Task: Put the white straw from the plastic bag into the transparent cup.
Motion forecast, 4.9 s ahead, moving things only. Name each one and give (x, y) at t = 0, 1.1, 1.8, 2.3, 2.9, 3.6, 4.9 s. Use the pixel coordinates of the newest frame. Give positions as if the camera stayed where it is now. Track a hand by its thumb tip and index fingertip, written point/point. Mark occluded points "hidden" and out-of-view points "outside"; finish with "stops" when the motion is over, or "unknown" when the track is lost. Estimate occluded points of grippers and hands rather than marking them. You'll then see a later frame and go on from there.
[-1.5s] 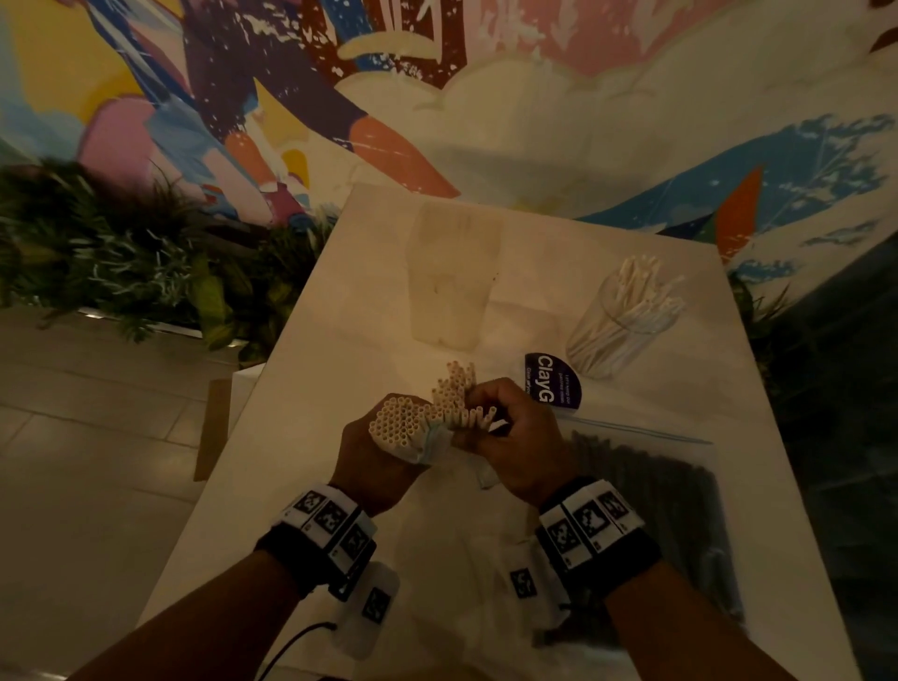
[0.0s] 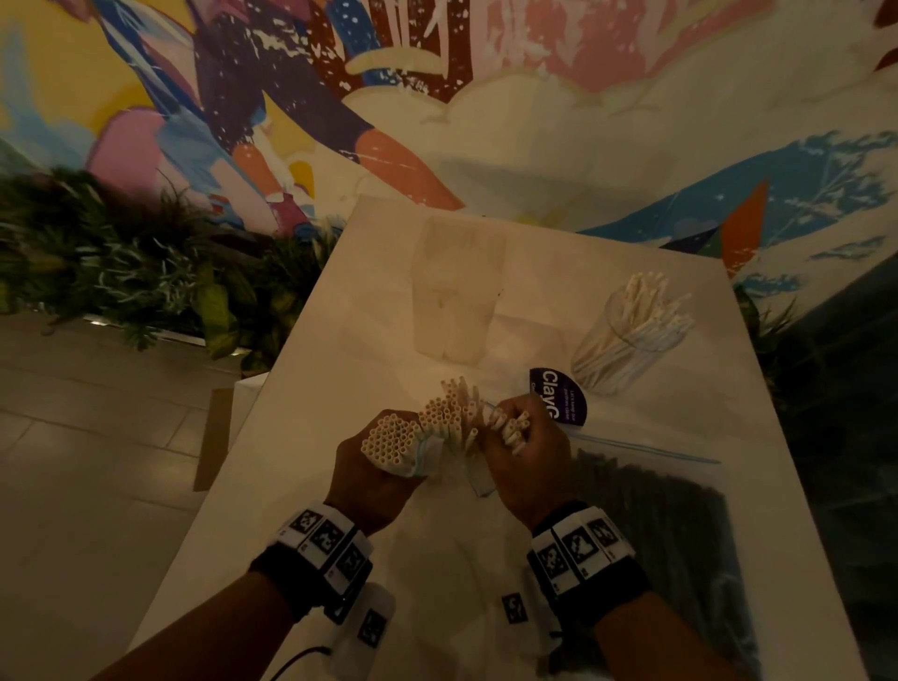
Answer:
bunch of white straws: (507, 427) (540, 445) (768, 267) (696, 293) hidden hidden hidden
left hand: (441, 451)/(440, 421) (443, 462)/(444, 435) (435, 457)/(434, 439) (432, 450)/(430, 433) (430, 456)/(430, 436) (430, 455)/(427, 437) (457, 446)/(443, 416)
right hand: (472, 421)/(497, 430) (497, 433)/(516, 450) (742, 237)/(746, 221) (683, 258)/(717, 261) (695, 238)/(782, 199) (609, 317)/(641, 269) (456, 436)/(457, 416)

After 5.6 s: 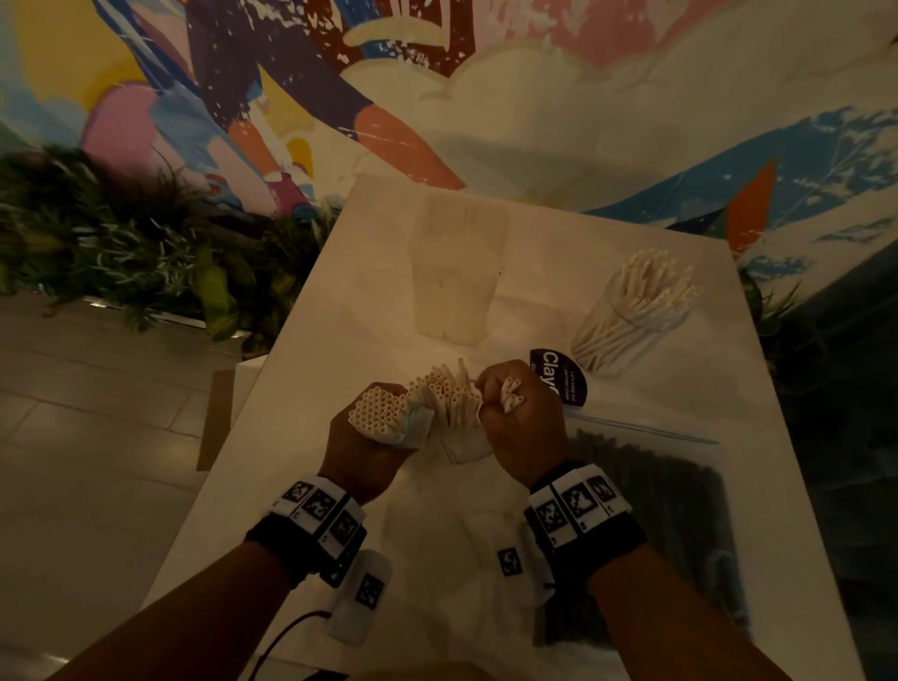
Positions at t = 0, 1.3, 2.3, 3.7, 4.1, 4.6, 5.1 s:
bunch of white straws: (507, 396) (552, 397) (529, 373) (524, 372) (547, 387) (630, 358) (758, 227)
left hand: (428, 420)/(423, 403) (432, 429)/(424, 412) (444, 433)/(433, 415) (436, 432)/(426, 415) stops
right hand: (488, 396)/(488, 397) (525, 381)/(542, 385) (482, 347)/(480, 349) (505, 333)/(496, 368) (526, 328)/(530, 385) (693, 224)/(619, 336) (851, 131)/(808, 162)

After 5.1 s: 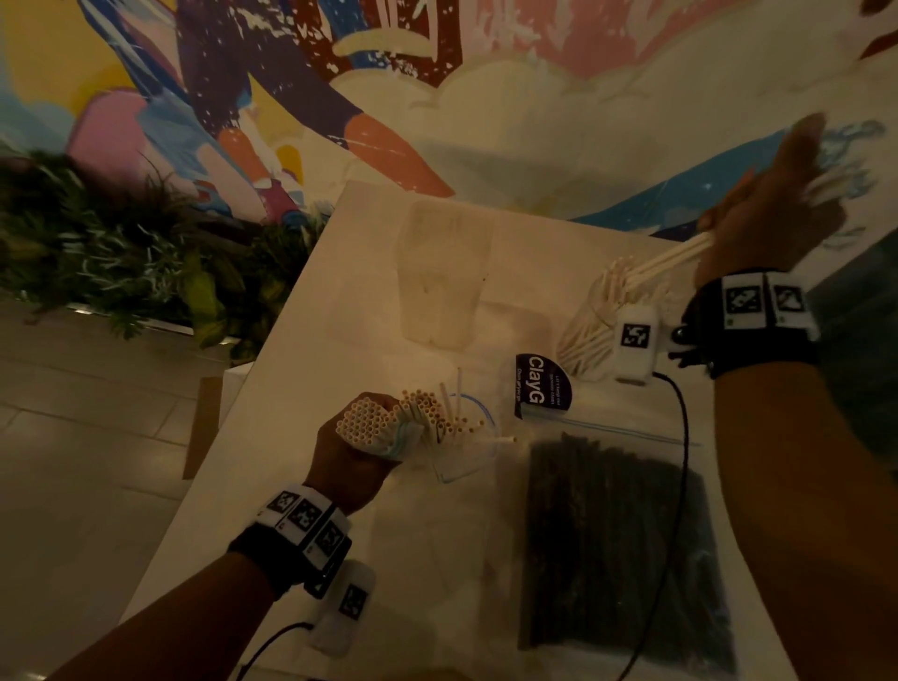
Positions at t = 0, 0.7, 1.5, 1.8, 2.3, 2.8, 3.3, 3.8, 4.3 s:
clear plastic bag of white straws: (390, 428) (388, 425) (392, 424) (393, 423) (403, 421) (397, 411) (394, 416) stops
bunch of white straws: hidden hidden hidden (461, 423) (463, 417) (479, 413) (497, 410) (506, 414) (590, 363)
left hand: (419, 437)/(412, 422) (418, 434)/(406, 414) (428, 434)/(419, 408) (430, 437)/(415, 396) (433, 455)/(416, 390) (420, 423)/(412, 390) (429, 424)/(416, 405) (426, 431)/(418, 411) (423, 436)/(410, 407)
right hand: (812, 143)/(774, 173) (670, 210)/(756, 187) (452, 495)/(490, 358) (424, 447)/(446, 370) (434, 418)/(452, 399) (446, 415)/(461, 405) (476, 409)/(481, 412) (479, 405)/(484, 409) (554, 345)/(585, 342)

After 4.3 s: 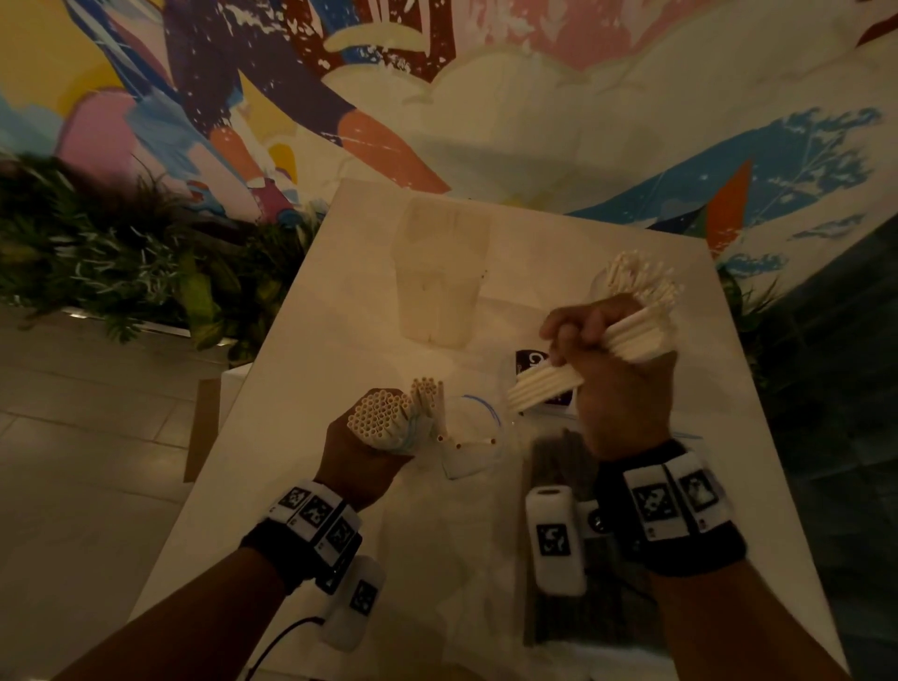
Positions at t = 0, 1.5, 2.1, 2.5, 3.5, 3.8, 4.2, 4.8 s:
bunch of white straws: (592, 359) (665, 257) hidden hidden hidden hidden hidden hidden
bunch of white straws: hidden hidden hidden hidden (455, 425) (459, 423) (474, 402) (500, 427)
left hand: (425, 436)/(411, 406) (426, 433)/(401, 399) (418, 434)/(406, 405) (417, 436)/(398, 401) (432, 443)/(429, 402) (444, 444)/(433, 395) (431, 424)/(417, 391) (422, 435)/(408, 408)
right hand: (556, 342)/(587, 339) (643, 236)/(658, 231) (687, 191)/(764, 160) (626, 232)/(694, 189) (430, 423)/(436, 365) (445, 421)/(436, 387) (453, 399)/(459, 397) (475, 426)/(481, 435)

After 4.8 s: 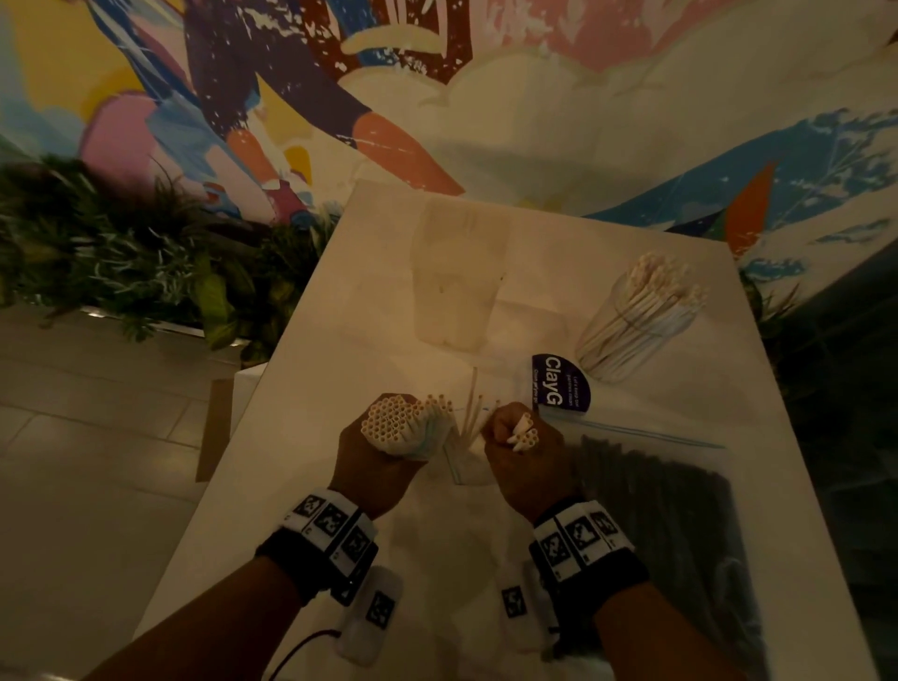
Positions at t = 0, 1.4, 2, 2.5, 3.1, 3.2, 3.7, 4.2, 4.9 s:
bunch of white straws: (519, 434) hidden (714, 259) (674, 285) hidden hidden hidden hidden hidden
bunch of white straws: hidden hidden hidden hidden hidden hidden hidden (469, 424) (504, 414)

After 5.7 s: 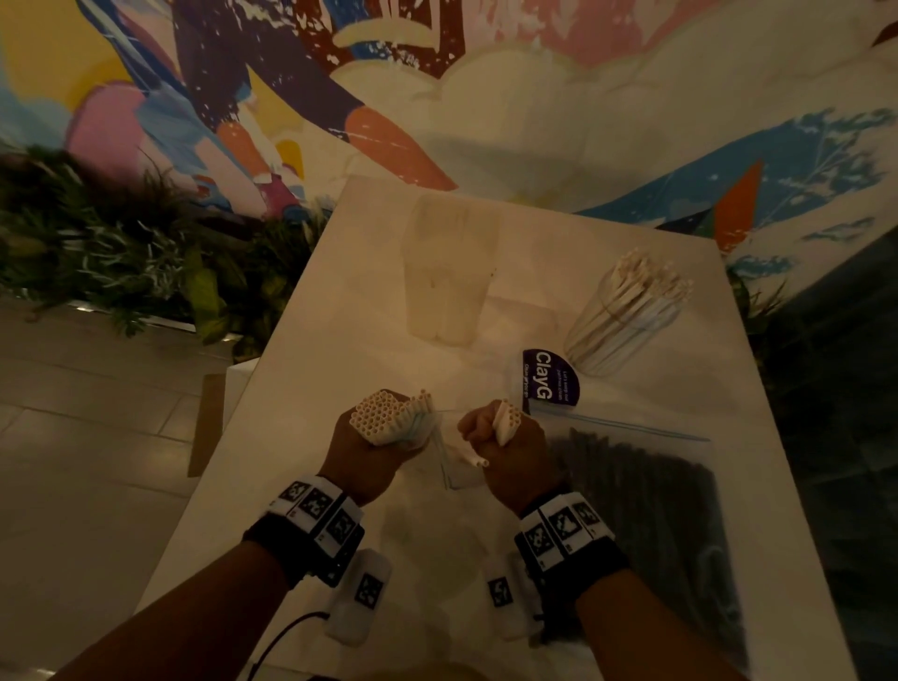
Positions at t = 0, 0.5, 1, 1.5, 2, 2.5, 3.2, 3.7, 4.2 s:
bunch of white straws: (502, 424) (561, 379) (751, 244) (705, 251) (674, 253) hidden hidden hidden hidden
left hand: (429, 429)/(425, 417) (418, 431)/(413, 412) (419, 431)/(415, 414) (420, 432)/(415, 412) (416, 437)/(415, 413) (418, 435)/(418, 410) (418, 436)/(408, 410) (415, 433)/(411, 401) (422, 439)/(423, 427)
right hand: (475, 428)/(466, 433) (519, 367)/(545, 375) (725, 212)/(740, 205) (676, 239)/(679, 234) (657, 221)/(685, 240) (622, 253)/(638, 251) (601, 312)/(625, 263) (438, 451)/(480, 353) (402, 424)/(425, 418)

